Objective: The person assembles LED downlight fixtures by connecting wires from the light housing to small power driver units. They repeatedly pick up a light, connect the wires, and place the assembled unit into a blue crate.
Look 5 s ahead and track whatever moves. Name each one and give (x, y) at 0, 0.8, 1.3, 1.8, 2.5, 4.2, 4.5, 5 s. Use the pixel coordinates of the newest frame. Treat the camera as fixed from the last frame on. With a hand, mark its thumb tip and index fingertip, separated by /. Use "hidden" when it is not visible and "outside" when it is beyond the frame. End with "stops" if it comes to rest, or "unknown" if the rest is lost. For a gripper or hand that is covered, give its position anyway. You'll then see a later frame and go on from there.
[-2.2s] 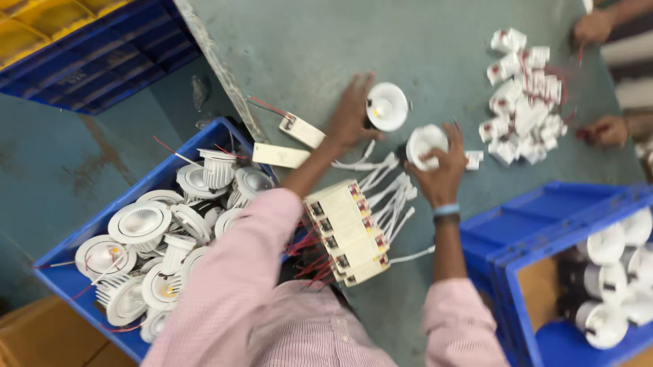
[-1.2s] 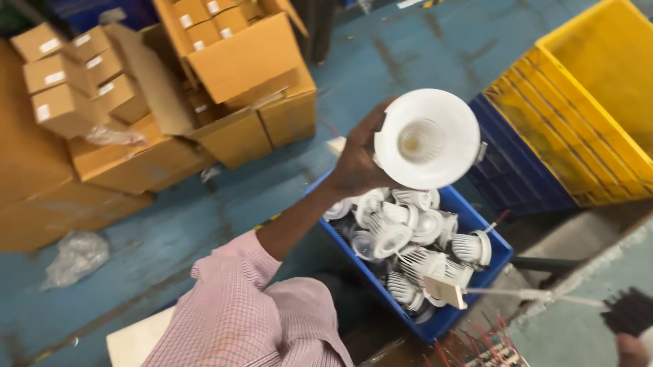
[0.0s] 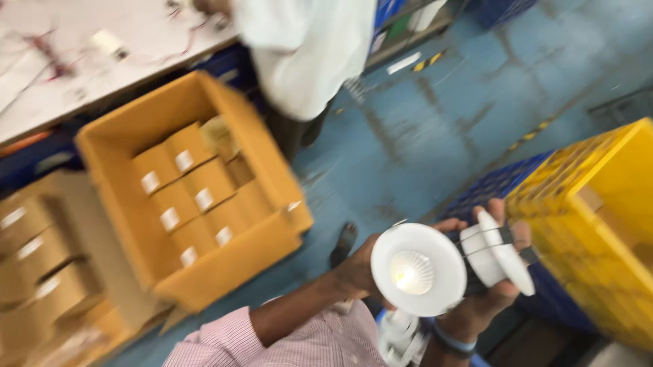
white downlight with black heatsink: (418, 269) outside outside outside outside outside hidden hidden
white downlight with black heatsink: (493, 252) outside outside outside outside outside hidden hidden
left hand: (425, 325)/(437, 225) outside outside outside outside outside outside (437, 151)/(408, 147)
right hand: (518, 292)/(522, 226) outside outside outside outside outside outside (471, 140)/(453, 158)

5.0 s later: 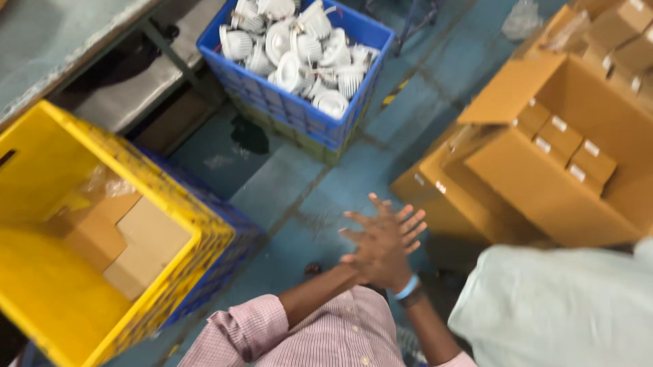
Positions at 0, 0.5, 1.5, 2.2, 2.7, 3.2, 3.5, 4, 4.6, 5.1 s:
left hand: (377, 218)/(408, 213) (395, 107)/(401, 122) outside outside outside outside outside outside outside outside
right hand: (366, 219)/(379, 196) (397, 110)/(395, 119) (488, 12)/(494, 16) outside outside outside outside outside outside outside

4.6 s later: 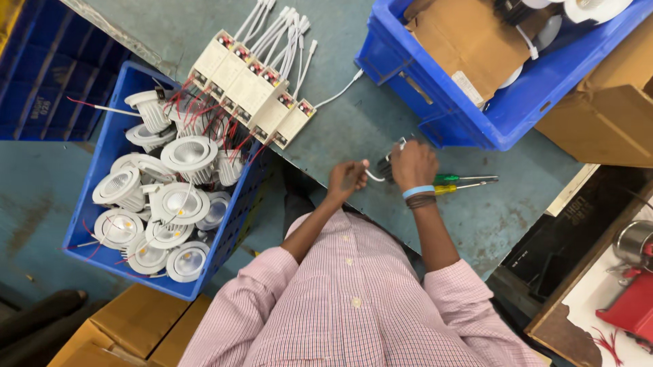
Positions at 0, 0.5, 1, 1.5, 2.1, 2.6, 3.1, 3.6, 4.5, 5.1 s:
white downlight with black heatsink: (398, 161) (403, 154) (410, 156) (420, 155) (420, 155) (421, 152) (421, 153) (425, 157) (511, 168) (516, 166)
cream LED driver with wires: (293, 123) (293, 123) (296, 127) (293, 150) (296, 145) (298, 145) (298, 146) (314, 151) (374, 156) (374, 156)
white downlight with black heatsink: (522, 6) (522, 6) (522, 6) (522, 6) (522, 6) (522, 6) (522, 6) (522, 6) (522, 6) outside
cream LED driver with wires: (272, 118) (272, 118) (272, 118) (272, 118) (272, 118) (272, 118) (272, 118) (272, 118) (299, 104) (298, 150)
left hand: (368, 157)/(367, 172) (358, 126)/(360, 132) (366, 107)/(367, 102) (365, 160)/(368, 149) (368, 160)/(372, 152) (370, 161)/(373, 154) (375, 160)/(379, 152) (310, 164)/(311, 139) (304, 121)/(288, 93) (355, 129)/(347, 100)
right hand: (394, 144)/(409, 145) (366, 160)/(366, 153) (370, 162)/(374, 155) (379, 160)/(380, 152) (383, 155)/(383, 164) (382, 159)/(384, 167) (383, 156)/(384, 162) (417, 157)/(447, 159) (497, 180)/(513, 173) (510, 18)/(531, 1)

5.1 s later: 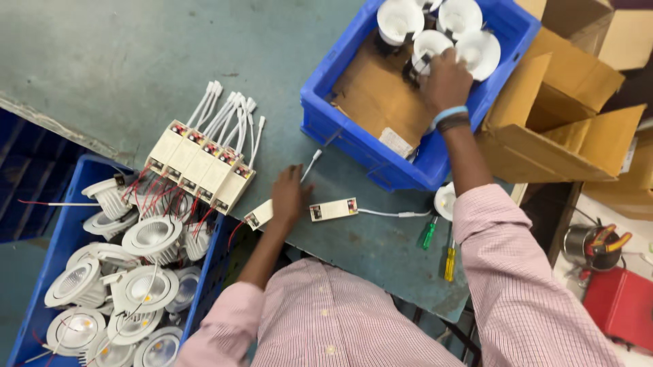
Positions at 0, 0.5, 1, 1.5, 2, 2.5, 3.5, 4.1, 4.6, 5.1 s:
white downlight with black heatsink: (431, 51) (427, 154) (341, 196) (340, 174) (334, 176) (335, 178) (336, 178) (338, 178) (334, 176) (353, 203)
cream LED driver with wires: (261, 214) (275, 211) (274, 221) (273, 229) (256, 236) (255, 230) (256, 229) (258, 231) (266, 237) (297, 247)
left hand: (313, 186)/(301, 162) (312, 183)/(313, 176) (304, 211)/(306, 217) (317, 186)/(317, 188) (296, 195)/(294, 190) (294, 204)/(295, 198) (298, 206)/(296, 204) (298, 206)/(298, 205) (303, 201)/(301, 207) (322, 222)/(320, 216)
right hand: (419, 82)/(431, 68) (414, 159)/(438, 169) (342, 181)/(354, 187) (337, 168)/(352, 164) (316, 189)/(313, 181) (309, 200)/(308, 191) (310, 203)/(308, 196) (311, 204)/(310, 198) (312, 199)/(314, 187) (349, 215)/(362, 208)

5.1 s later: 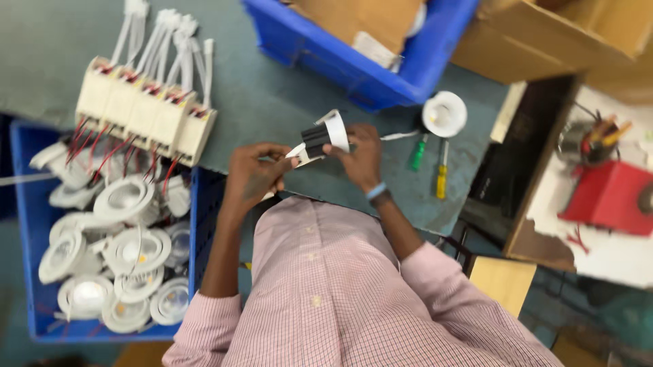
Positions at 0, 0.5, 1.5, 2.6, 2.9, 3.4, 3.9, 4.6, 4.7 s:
white downlight with black heatsink: (328, 135) (419, 159) (430, 149) stops
cream LED driver with wires: (267, 194) (295, 177) (306, 134) (287, 147) stops
white downlight with black heatsink: hidden hidden hidden hidden outside outside (302, 136) (295, 135) (298, 131)
cream LED driver with wires: (194, 136) (194, 136) (194, 136) (210, 117) (206, 115) (248, 188) (228, 176) (224, 182) (230, 189)
green-handled screwdriver: (419, 153) (432, 148) (454, 139) (450, 126) stops
yellow-handled screwdriver: (442, 176) (442, 176) (447, 165) (459, 121) stops
left hand: (294, 161)/(291, 155) (355, 169)/(358, 149) (305, 149)/(308, 112) (205, 123)/(179, 106) (219, 133)/(200, 119) (253, 194)/(245, 167) (234, 159)/(229, 146) (227, 167)/(234, 157) (224, 159)/(239, 160)
right hand: (326, 148)/(339, 139) (398, 165)/(413, 169) (439, 166)/(448, 157) (493, 18)/(500, 11) outside outside (331, 153)/(333, 141) (295, 145)/(286, 107) (295, 162)/(294, 120)

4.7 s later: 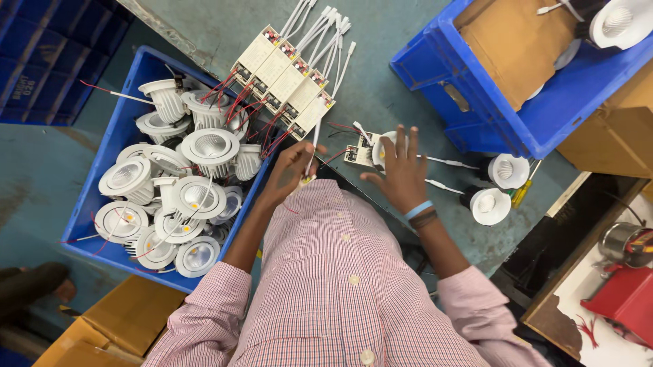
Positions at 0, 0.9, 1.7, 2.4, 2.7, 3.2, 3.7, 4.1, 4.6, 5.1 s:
white downlight with black heatsink: (387, 150) (398, 114) (403, 115) (399, 115) (398, 115) (396, 115) (391, 115) (410, 145) (480, 260) (488, 237)
cream LED driver with wires: (306, 177) (279, 172) (292, 164) (303, 158) (305, 158) (313, 164) (288, 174) (328, 167) (379, 168) (407, 157)
left hand: (316, 151)/(324, 155) (320, 154)/(324, 151) (340, 142)/(344, 137) (348, 142)/(349, 139) (350, 142)/(351, 141) (355, 136)/(357, 134) (341, 156)/(338, 155) (345, 170)/(344, 173) (389, 178)/(401, 177) (410, 186)/(425, 175)
right hand: (371, 175)/(386, 139) (355, 155)/(352, 137) (362, 136)/(359, 127) (361, 137)/(357, 132) (360, 138)/(355, 133) (360, 136)/(356, 135) (373, 114)/(415, 91) (384, 158)/(414, 155) (453, 253)/(469, 270) (466, 225)/(481, 241)

